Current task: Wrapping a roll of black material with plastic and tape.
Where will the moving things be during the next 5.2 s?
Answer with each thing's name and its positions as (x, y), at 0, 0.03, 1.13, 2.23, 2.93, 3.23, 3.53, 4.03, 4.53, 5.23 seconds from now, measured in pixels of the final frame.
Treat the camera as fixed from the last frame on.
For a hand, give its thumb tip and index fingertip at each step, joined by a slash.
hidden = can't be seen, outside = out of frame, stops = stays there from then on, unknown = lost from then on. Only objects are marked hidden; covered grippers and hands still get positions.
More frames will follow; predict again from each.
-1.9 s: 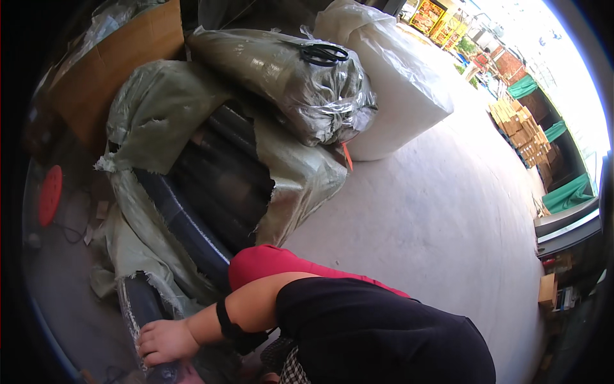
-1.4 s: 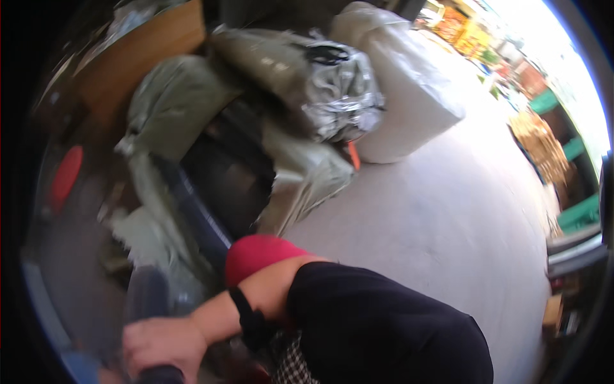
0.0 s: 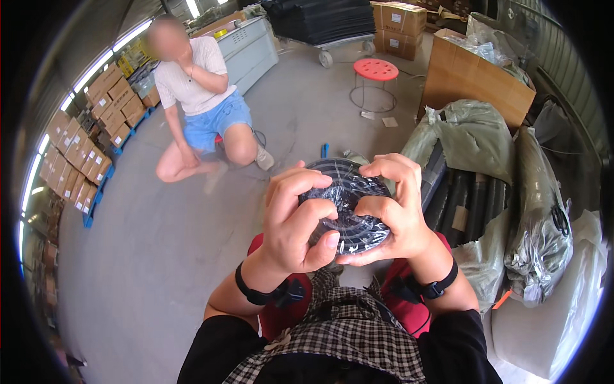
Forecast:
black rolled mat: (345, 206) (345, 206) (326, 201) (356, 245) (349, 236) (339, 271) (341, 297) (338, 296) (343, 289) (322, 276)
clear plastic wrap: (345, 206) (345, 206) (330, 205) (344, 232) (339, 224) (327, 260) (334, 290) (331, 288) (339, 284) (348, 255)
left hand: (341, 231)/(326, 211) (341, 233)/(326, 212) (316, 214)/(327, 187) (301, 206)/(294, 188) (307, 178)/(285, 182) (302, 224)/(285, 215) (318, 259)/(301, 249) (312, 252)/(300, 244) (321, 243)/(304, 250) (345, 242)/(321, 247)
right hand: (346, 251)/(364, 205) (346, 252)/(365, 207) (340, 251)/(320, 177) (328, 179)/(341, 187) (294, 157)/(311, 168) (278, 225)/(305, 219) (289, 246)/(312, 236) (311, 237)/(326, 233) (313, 207)/(329, 208) (337, 189)/(338, 182)

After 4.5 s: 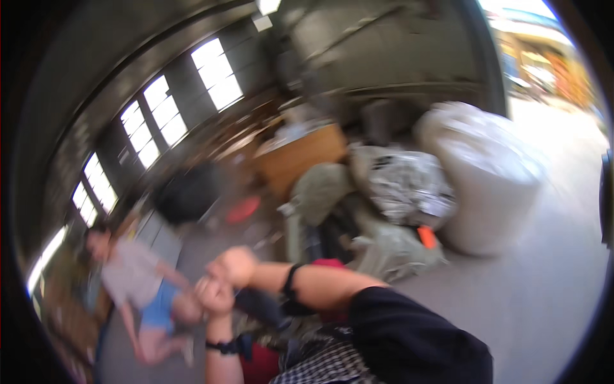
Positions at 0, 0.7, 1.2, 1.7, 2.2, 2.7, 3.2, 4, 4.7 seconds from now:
black rolled mat: (259, 305) (237, 298) (230, 290) (235, 283) (217, 273) (217, 273) (221, 279) (234, 272) (248, 267)
clear plastic wrap: (254, 303) (237, 279) (235, 275) (237, 268) (227, 269) (221, 290) (243, 307) (269, 320) (271, 330)
left hand: (221, 278)/(221, 290) (231, 273)/(225, 283) (235, 268)/(220, 275) (230, 260)/(219, 273) (205, 252)/(202, 264) (199, 263)/(204, 272) (228, 291)/(222, 294) (256, 318)/(253, 323) (246, 344)/(243, 348)
right hand: (212, 268)/(224, 272) (220, 261)/(218, 257) (226, 258)/(218, 253) (217, 246)/(218, 241) (247, 269)/(247, 264) (220, 268)/(214, 249) (222, 271)/(220, 252) (244, 253)/(243, 234) (255, 243)/(261, 222)

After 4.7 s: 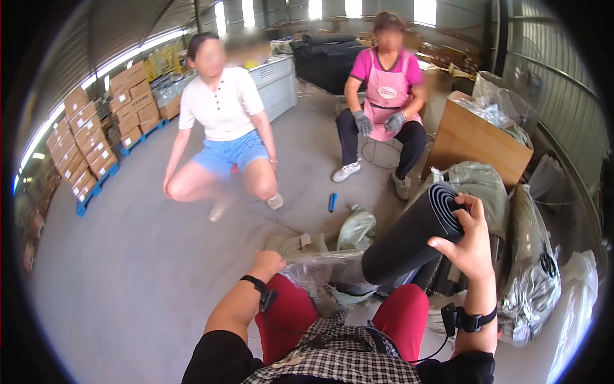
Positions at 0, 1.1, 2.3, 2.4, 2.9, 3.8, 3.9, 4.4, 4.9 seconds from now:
black rolled mat: (393, 252) (414, 259) (439, 313) (426, 305) (358, 316) (356, 305) stops
clear plastic wrap: (321, 272) (324, 267) (343, 221) (338, 218) (296, 254) (328, 250) (323, 250) (265, 241) (203, 229)
clear tape strip: hidden (384, 274) (386, 285) (395, 292) (370, 321) (368, 307) (367, 308) (373, 312) (398, 318)
left hand: (286, 264)/(280, 263) (276, 255)/(275, 244) (296, 227)/(322, 221) (268, 224)/(293, 213) (227, 272)/(244, 270) (295, 249)/(293, 251) (285, 243)/(282, 243) (204, 204)/(201, 202) (161, 239)/(159, 239)
right hand: (434, 243)/(457, 219) (474, 236)/(489, 223) outside/(544, 374) (523, 380)/(534, 360) (473, 342)/(470, 340) (473, 330)/(467, 327) (472, 330)/(466, 326) (470, 330)/(464, 326) (482, 330)/(474, 326)

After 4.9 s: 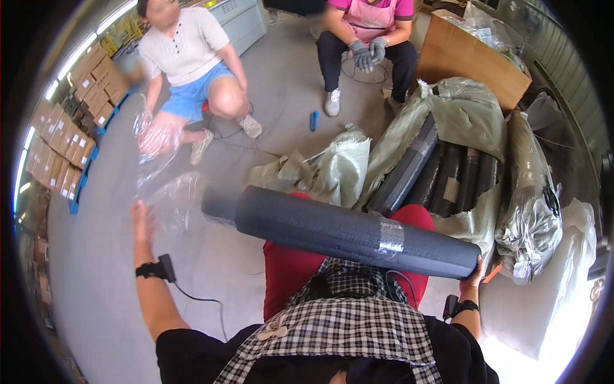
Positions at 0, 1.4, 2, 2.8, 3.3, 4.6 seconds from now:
black rolled mat: (341, 233) (342, 225) (359, 221) (354, 224) stops
clear plastic wrap: (171, 182) (236, 259) (240, 227) (243, 231) (242, 233) (248, 231)
clear tape strip: (390, 240) (383, 233) (382, 226) (377, 227) stops
left hand: (132, 209)/(132, 210) (223, 231)/(218, 221) (313, 207)/(323, 197) (333, 210)/(344, 201) stops
right hand: (479, 254)/(469, 249) (480, 240)/(489, 242) (396, 224)/(395, 209) (394, 228)/(394, 224) (391, 218)/(394, 215) (396, 227)/(399, 223)

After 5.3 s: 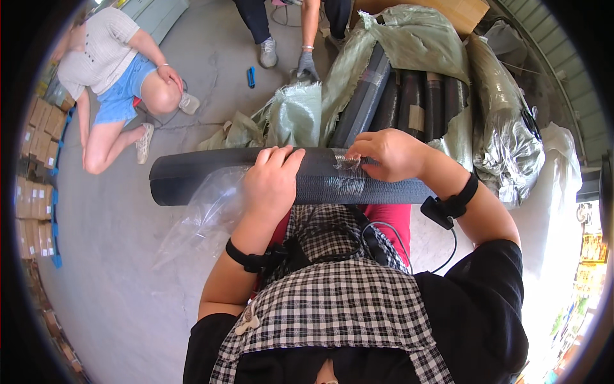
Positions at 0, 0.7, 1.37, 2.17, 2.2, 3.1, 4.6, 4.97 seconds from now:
black rolled mat: (309, 176) (307, 187) (310, 216) (308, 213) (308, 212) (306, 215) (303, 217) (289, 226)
clear plastic wrap: (203, 216) (213, 218) (245, 304) (273, 270) (273, 269) hidden (266, 278) (267, 279)
clear tape strip: (347, 171) (349, 166) (347, 197) (354, 208) (354, 204) (346, 209) (347, 189) (338, 225)
left hand: (291, 165)/(300, 151) (286, 188)/(298, 172) (268, 273)/(272, 265) (279, 232)/(291, 235) (279, 232)/(291, 235) (289, 239)/(293, 249) (264, 243)/(289, 249) (260, 241)/(286, 252)
right hand: (368, 164)/(366, 160) (362, 120)/(362, 123) (350, 163)/(350, 157) (347, 190)/(351, 189) (348, 188)/(352, 187) (332, 190)/(338, 194) (344, 126)/(340, 123) (352, 245)/(324, 204)

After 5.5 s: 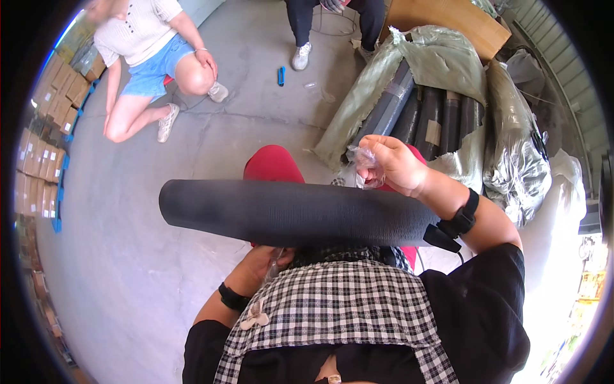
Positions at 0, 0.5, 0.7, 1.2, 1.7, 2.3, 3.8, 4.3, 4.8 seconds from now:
black rolled mat: (307, 213) (319, 193) (313, 189) (311, 179) (315, 173) (352, 148) stops
clear plastic wrap: (272, 264) (274, 253) (276, 247) (279, 241) (274, 248) (287, 196) (366, 164) (357, 143) (306, 100)
clear tape strip: (363, 168) (431, 152) (463, 145) (395, 203) (404, 178) (336, 156) hidden hidden hidden
left hand: (280, 223)/(297, 231) (274, 211)/(287, 221) (266, 200)/(285, 209) (269, 186)/(290, 204) (271, 196)/(290, 213) (326, 41)/(334, 36) (341, 157)/(356, 148) (315, 135)/(316, 125) (296, 91)/(290, 73)

